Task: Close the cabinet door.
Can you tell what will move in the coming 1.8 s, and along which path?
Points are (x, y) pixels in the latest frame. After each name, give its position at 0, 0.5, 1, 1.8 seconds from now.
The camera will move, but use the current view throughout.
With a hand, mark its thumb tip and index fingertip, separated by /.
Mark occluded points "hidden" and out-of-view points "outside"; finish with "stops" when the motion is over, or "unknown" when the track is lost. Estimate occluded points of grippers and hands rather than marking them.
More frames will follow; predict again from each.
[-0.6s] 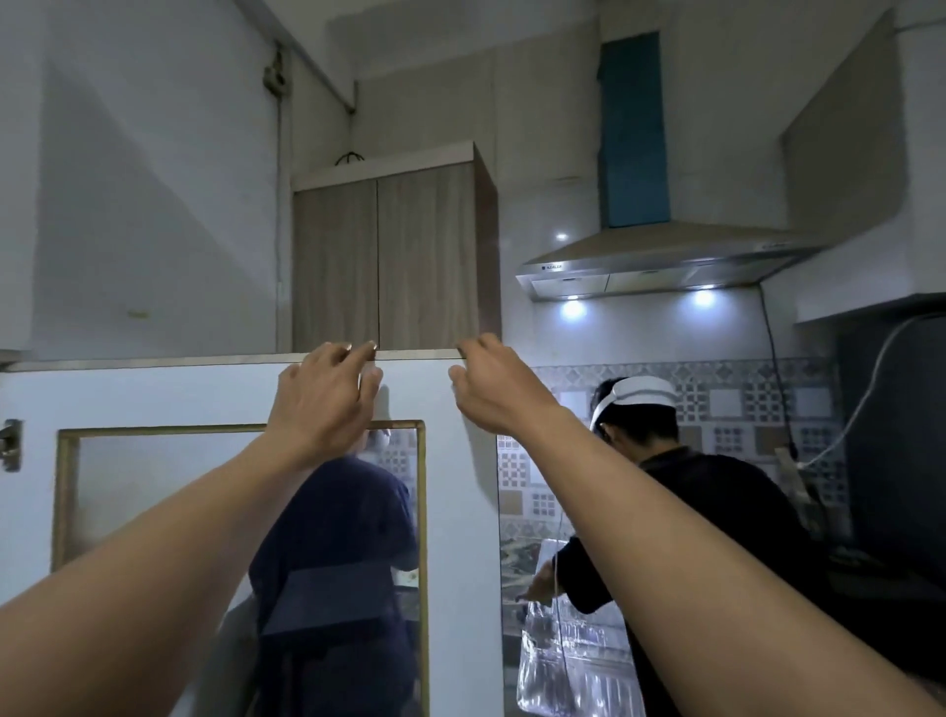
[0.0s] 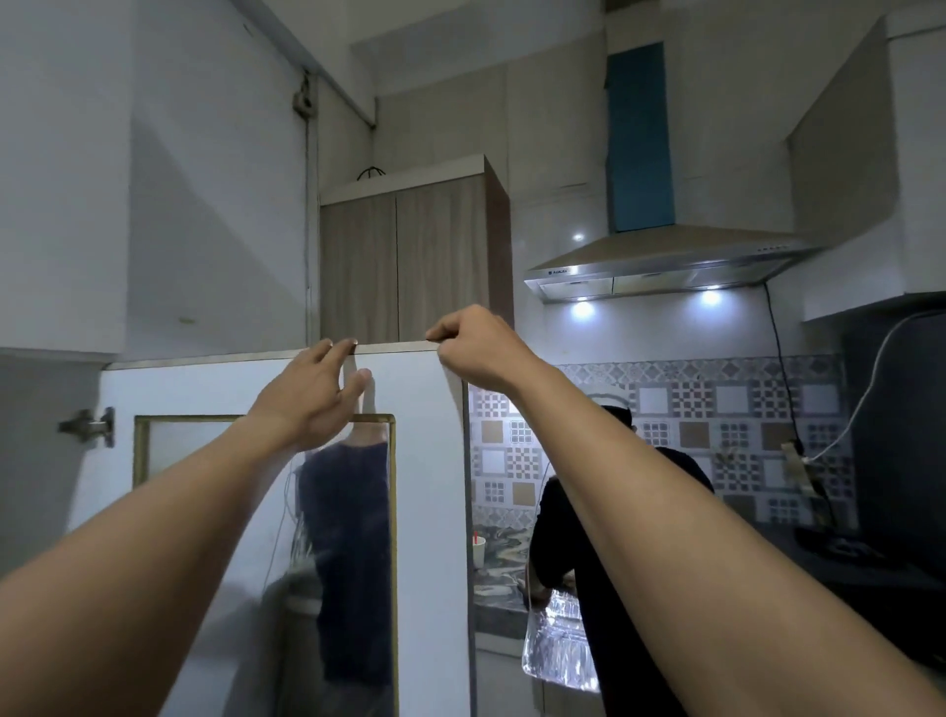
glass-panel cabinet door: (266, 577) outside outside outside
left hand: (364, 366)/(350, 339) (66, 290)/(123, 367) unknown
right hand: (455, 351)/(427, 347) (194, 284)/(169, 333) outside outside

